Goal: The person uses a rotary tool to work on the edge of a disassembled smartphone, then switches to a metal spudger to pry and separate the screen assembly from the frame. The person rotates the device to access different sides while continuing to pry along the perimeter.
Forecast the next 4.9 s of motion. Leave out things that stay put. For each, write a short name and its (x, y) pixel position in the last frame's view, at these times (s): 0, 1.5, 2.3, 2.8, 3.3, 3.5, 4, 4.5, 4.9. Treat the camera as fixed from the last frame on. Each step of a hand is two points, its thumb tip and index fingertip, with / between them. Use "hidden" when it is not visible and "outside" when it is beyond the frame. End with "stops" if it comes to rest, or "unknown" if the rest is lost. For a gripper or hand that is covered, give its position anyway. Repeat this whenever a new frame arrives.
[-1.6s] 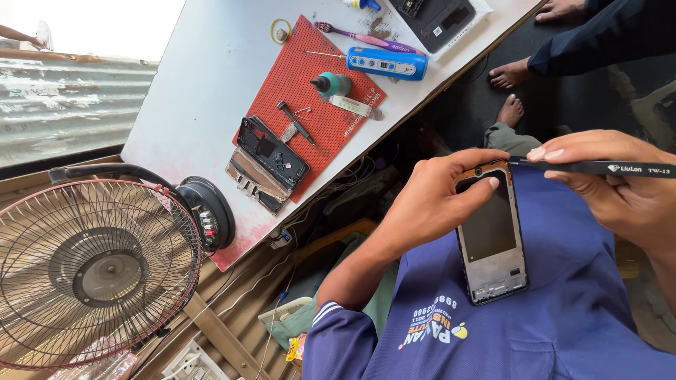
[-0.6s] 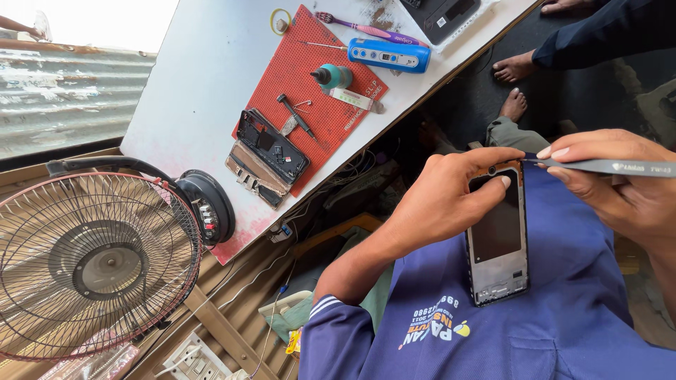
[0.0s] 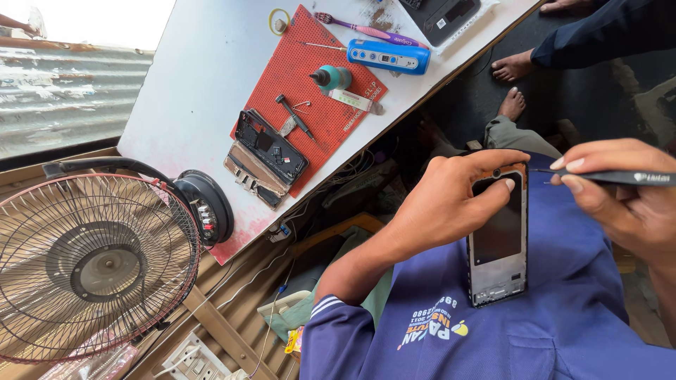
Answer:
disassembled smartphone frame with orange trim: (496, 235) (502, 212) (503, 191) (493, 179) (486, 174) (490, 176) (485, 171) (489, 167) (484, 162)
black metal tweezers: (618, 176) (618, 268) (612, 251) (615, 265) (609, 255) (613, 257) (621, 243) (620, 240) (616, 251)
left hand: (506, 184)/(523, 157) (508, 168)/(508, 128) (467, 137)/(516, 120) (446, 133)/(500, 112) (438, 126)/(510, 133) (442, 127)/(508, 122) (423, 121)/(508, 129) (426, 120)/(511, 122) (414, 127)/(495, 114)
right hand: (568, 182)/(576, 167) (568, 254)/(579, 233) (569, 241)/(581, 224) (562, 250)/(571, 232) (559, 247)/(569, 230) (561, 244)/(572, 227) (573, 236)/(581, 222) (572, 237)/(578, 220) (566, 241)/(576, 226)

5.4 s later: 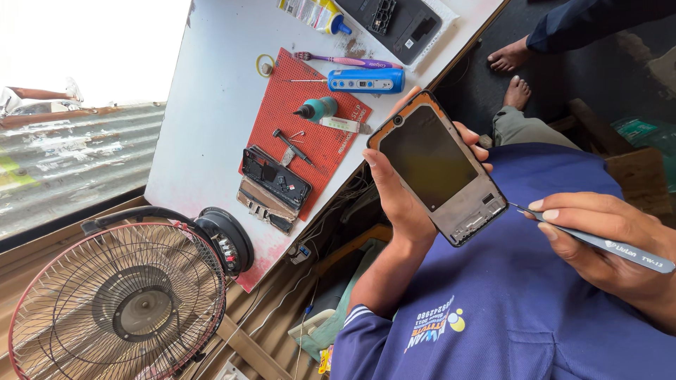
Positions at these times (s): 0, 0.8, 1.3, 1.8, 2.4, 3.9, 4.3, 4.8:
disassembled smartphone frame with orange trim: (438, 169) (439, 167) (441, 169) (443, 167) (441, 164) (455, 154) (444, 158) (433, 156)
black metal tweezers: (593, 240) (598, 239) (603, 226) (583, 252) (586, 261) (589, 248) (587, 243) (580, 235)
left hand: (360, 158)/(441, 122) (360, 158)/(439, 122) (360, 178)/(415, 113) (370, 202)/(407, 118) (359, 195)/(399, 114) (382, 150)/(440, 94) (376, 159)/(431, 95) (361, 144)/(416, 89)
right hand: (547, 226)/(553, 211) (548, 228)/(559, 211) (557, 217)/(567, 202) (535, 239)/(539, 224) (532, 246)/(542, 231) (541, 229)/(555, 215) (528, 234)/(540, 214) (532, 218)/(543, 203)

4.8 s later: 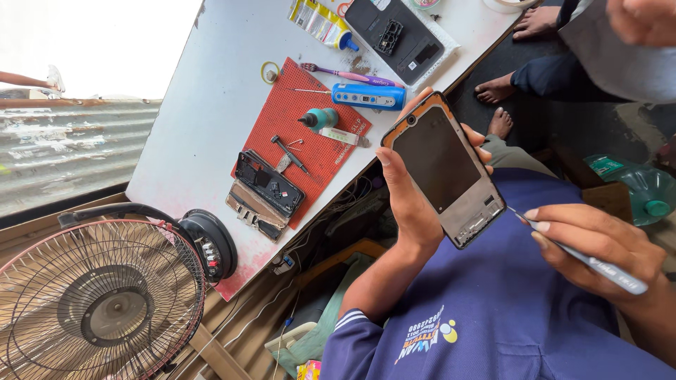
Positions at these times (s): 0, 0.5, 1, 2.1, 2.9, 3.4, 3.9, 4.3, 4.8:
disassembled smartphone frame with orange trim: (444, 170) (452, 168) (459, 164) (490, 186) (480, 183) (482, 181) (479, 180) (484, 175) (486, 174)
black metal tweezers: (580, 254) (560, 267) (555, 262) (606, 279) (591, 260) (593, 256) (588, 258) (587, 255) (584, 254)
left hand: (375, 153)/(428, 104) (372, 163)/(455, 131) (372, 155)/(465, 134) (366, 188)/(483, 132) (365, 189)/(469, 132) (369, 187)/(471, 136) (365, 183)/(476, 135) (368, 171)/(481, 135) (371, 170)/(486, 133)
right hand: (533, 235)/(545, 222) (515, 261)/(517, 246) (520, 263)/(521, 244) (549, 291)/(568, 268) (543, 275)/(562, 250) (541, 270)/(557, 243) (542, 271)/(556, 250) (538, 267)/(551, 246) (540, 268)/(546, 249)

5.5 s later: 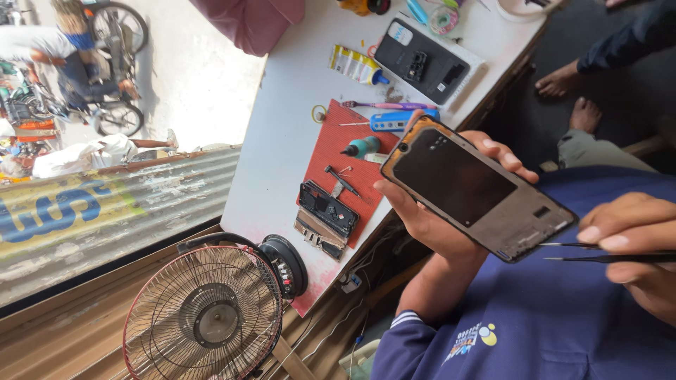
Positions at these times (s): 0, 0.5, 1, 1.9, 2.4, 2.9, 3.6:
disassembled smartphone frame with orange trim: (475, 188) (490, 182) (475, 179) (455, 187) (456, 185) (456, 187) (483, 184)
black metal tweezers: (623, 256) (626, 286) (618, 338) (599, 306) (612, 302) (626, 281) (618, 265)
left hand: (375, 183)/(474, 151) (420, 157)/(487, 143) (399, 166)/(475, 145) (371, 207)/(459, 154) (370, 200)/(459, 152) (375, 202)/(465, 152) (416, 151)/(498, 141)
right hand: (620, 267)/(612, 243) (612, 289)/(603, 281) (564, 308)/(547, 289) (547, 287)/(538, 267) (560, 266)/(553, 255) (569, 254)/(566, 239) (570, 235)/(566, 225)

